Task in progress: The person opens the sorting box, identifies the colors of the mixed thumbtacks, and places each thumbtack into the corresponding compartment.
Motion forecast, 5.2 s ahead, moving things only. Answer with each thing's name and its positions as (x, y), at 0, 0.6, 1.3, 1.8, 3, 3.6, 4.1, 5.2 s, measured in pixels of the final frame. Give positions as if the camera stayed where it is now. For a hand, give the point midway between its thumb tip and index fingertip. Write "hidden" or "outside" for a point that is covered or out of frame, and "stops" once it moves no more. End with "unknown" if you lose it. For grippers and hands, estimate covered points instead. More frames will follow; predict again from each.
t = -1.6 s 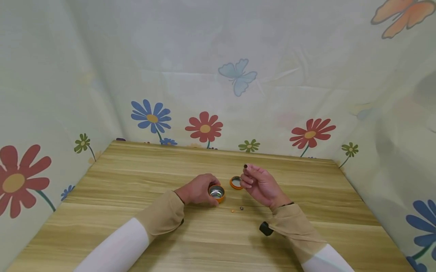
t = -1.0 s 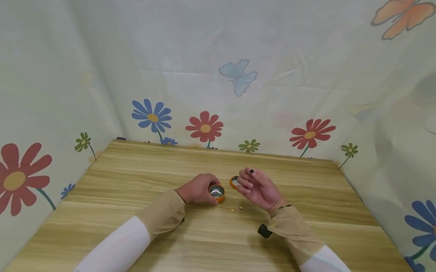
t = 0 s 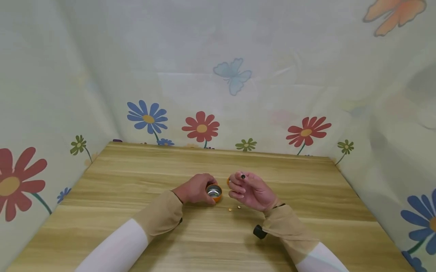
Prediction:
black thumbtack: (243, 177) (243, 174) (241, 172) (227, 173) hidden hidden hidden hidden
right hand: (243, 178) (244, 176) (243, 174) (233, 176) (218, 187) (219, 189) (218, 190) (234, 195)

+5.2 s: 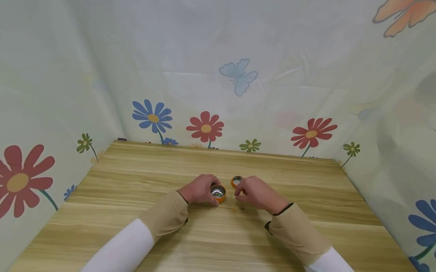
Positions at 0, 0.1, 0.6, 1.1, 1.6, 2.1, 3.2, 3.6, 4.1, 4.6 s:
blue thumbtack: (243, 208) (243, 208) hidden hidden hidden hidden (235, 186) stops
right hand: (238, 195) (240, 198) (245, 204) (247, 204) (248, 202) (235, 202) (239, 187) stops

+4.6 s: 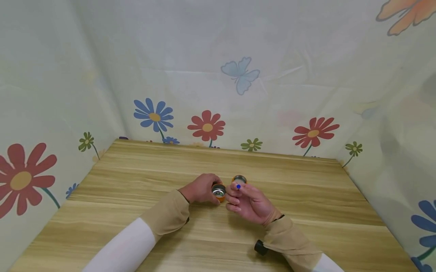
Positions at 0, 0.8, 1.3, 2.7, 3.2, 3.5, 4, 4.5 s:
blue thumbtack: (238, 187) (239, 186) (238, 186) (229, 186) hidden hidden hidden hidden
right hand: (241, 187) (241, 187) (241, 187) (234, 186) (227, 182) (226, 185) (226, 189) (228, 189)

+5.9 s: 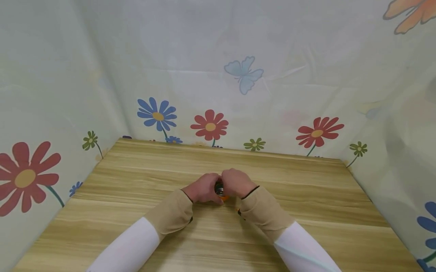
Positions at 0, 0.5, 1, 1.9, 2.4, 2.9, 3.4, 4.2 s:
orange thumbtack: (238, 209) (238, 209) (238, 209) hidden hidden hidden hidden (238, 187)
right hand: (228, 186) (229, 186) (235, 194) (242, 205) (243, 204) (237, 204) (236, 195) (241, 189)

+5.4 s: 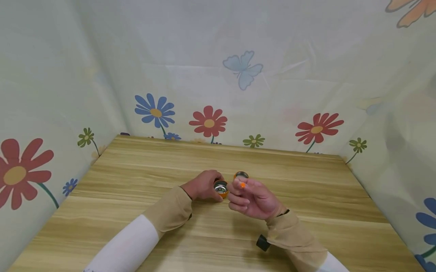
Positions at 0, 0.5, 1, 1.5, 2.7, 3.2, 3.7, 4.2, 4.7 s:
orange thumbtack: (243, 185) (243, 186) (242, 185) (239, 184) (228, 179) hidden hidden hidden hidden
right hand: (245, 185) (246, 186) (243, 186) (241, 185) (234, 180) (227, 180) (225, 183) stops

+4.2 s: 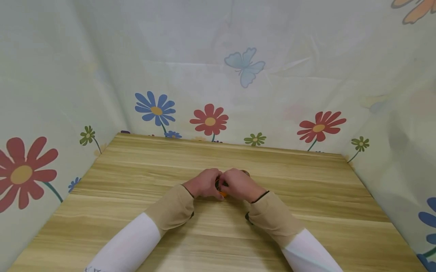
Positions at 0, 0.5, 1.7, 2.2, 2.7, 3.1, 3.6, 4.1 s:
right hand: (225, 185) (226, 185) (225, 184) (236, 178) (242, 176) stops

